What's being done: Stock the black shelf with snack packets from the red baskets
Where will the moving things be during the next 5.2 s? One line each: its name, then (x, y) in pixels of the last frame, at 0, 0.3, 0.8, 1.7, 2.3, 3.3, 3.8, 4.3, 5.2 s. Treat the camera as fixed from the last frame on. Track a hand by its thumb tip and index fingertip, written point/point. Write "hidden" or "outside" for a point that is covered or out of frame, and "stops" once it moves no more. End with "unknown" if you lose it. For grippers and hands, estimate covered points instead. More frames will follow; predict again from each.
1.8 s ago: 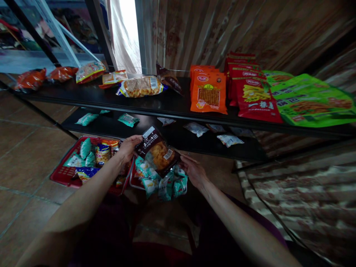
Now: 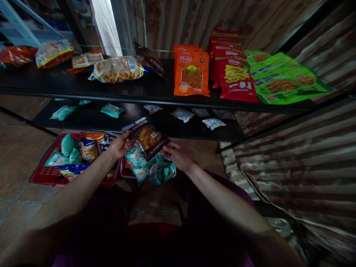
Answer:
brown potato slice packet: (147, 137) (147, 136) (148, 134) (147, 135) (157, 132) (152, 137) (154, 136) (155, 143) (159, 138)
left hand: (129, 133)/(130, 134) (132, 134)/(134, 135) (134, 134)/(135, 134) (143, 140)/(141, 137) (140, 142)/(142, 141) (145, 139)/(146, 139) (142, 140)/(142, 143) unknown
right hand: (162, 147)/(164, 147) (162, 149)/(163, 144) (166, 144)/(167, 141) (151, 171)/(150, 144) (167, 142)/(166, 135) (165, 145)/(164, 138) (165, 146)/(164, 140) (169, 148)/(165, 143) (175, 150)/(171, 140)

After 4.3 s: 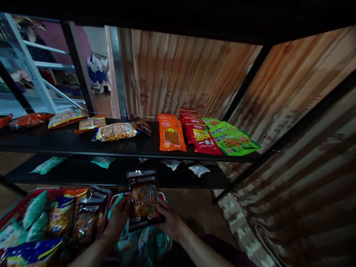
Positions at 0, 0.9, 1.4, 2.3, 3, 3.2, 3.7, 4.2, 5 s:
brown potato slice packet: (144, 198) (147, 193) (146, 158) (144, 149) (142, 147) stops
clear snack bag with blue and yellow ends: (116, 132) (116, 132) (116, 132) (113, 130) (105, 132) (103, 132) (101, 131) (98, 133) (96, 132)
right hand: (157, 204)/(154, 197) (162, 207)/(159, 195) (159, 165)/(157, 163) (154, 151)/(153, 151) (153, 149)/(152, 148) (154, 150)/(153, 148) (153, 149)/(153, 148) (154, 147)/(153, 147) (155, 152)/(153, 150)

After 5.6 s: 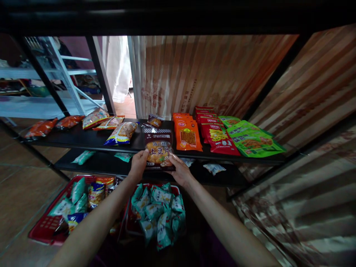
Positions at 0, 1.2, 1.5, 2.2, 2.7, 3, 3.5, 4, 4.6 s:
brown potato slice packet: (159, 149) (156, 153) (155, 149) (151, 146) (148, 144) (148, 143) (148, 142) (150, 140) (152, 139)
brown potato slice packet: (153, 122) (153, 122) (153, 122) (153, 122) (153, 122) (153, 122) (153, 122) (153, 122) (170, 109)
left hand: (150, 149)/(151, 156) (146, 158)/(147, 161) (144, 151)/(146, 156) (144, 151)/(145, 157) (145, 149)/(146, 153) (144, 146)/(145, 151) (143, 145)/(143, 152) unknown
right hand: (169, 156)/(167, 154) (168, 158)/(165, 159) (165, 153)/(164, 155) (162, 154)/(162, 156) (162, 153)/(160, 157) (162, 153)/(166, 158) (155, 126)/(152, 121) (156, 130)/(150, 126) (168, 112)/(170, 109)

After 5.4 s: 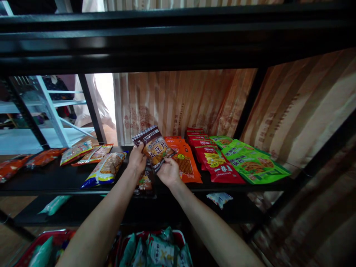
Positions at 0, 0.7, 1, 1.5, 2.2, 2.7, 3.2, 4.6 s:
brown potato slice packet: (155, 148) (167, 181) (172, 206) (176, 255) outside outside outside (169, 239)
left hand: (143, 142)/(143, 140) (158, 165)/(156, 165) (155, 182)/(153, 183) (150, 219)/(152, 213) outside outside outside outside/(156, 239)
right hand: (164, 158)/(162, 153) (175, 158)/(177, 158) (179, 175)/(182, 172) (185, 201)/(187, 198) (214, 262)/(209, 251) outside (193, 234)/(199, 245) (187, 251)/(176, 231)

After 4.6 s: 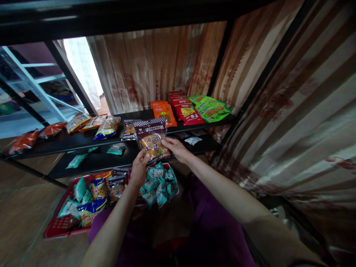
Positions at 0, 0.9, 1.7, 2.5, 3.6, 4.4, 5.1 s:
brown potato slice packet: (153, 140) (145, 135) (148, 135) (149, 141) (146, 122) (143, 119) (143, 117)
left hand: (151, 153)/(148, 148) (144, 149)/(145, 149) (144, 153)/(143, 149) (141, 157)/(139, 152) (141, 136)/(140, 134) (137, 133)/(137, 132) (138, 131)/(138, 130)
right hand: (161, 141)/(158, 141) (156, 150)/(155, 141) (158, 153)/(157, 140) (157, 125)/(159, 127) (150, 127)/(149, 122) (151, 131)/(150, 121) (152, 130)/(151, 121)

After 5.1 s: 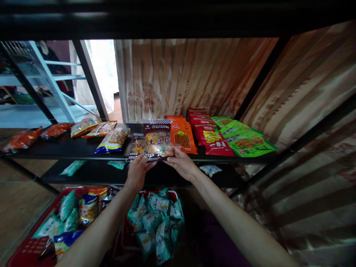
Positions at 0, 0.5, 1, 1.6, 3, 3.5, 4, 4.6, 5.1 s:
brown potato slice packet: (158, 139) (163, 136) (165, 133) (150, 147) (155, 162) (151, 149) (154, 144) (154, 155) (155, 157)
right hand: (167, 160)/(167, 146) (172, 159)/(172, 144) (172, 158)/(169, 138) (157, 178)/(150, 164) (165, 143)/(165, 143) (167, 162)/(166, 163) (169, 158)/(169, 160) (174, 171)/(174, 173) (174, 171)/(171, 169)

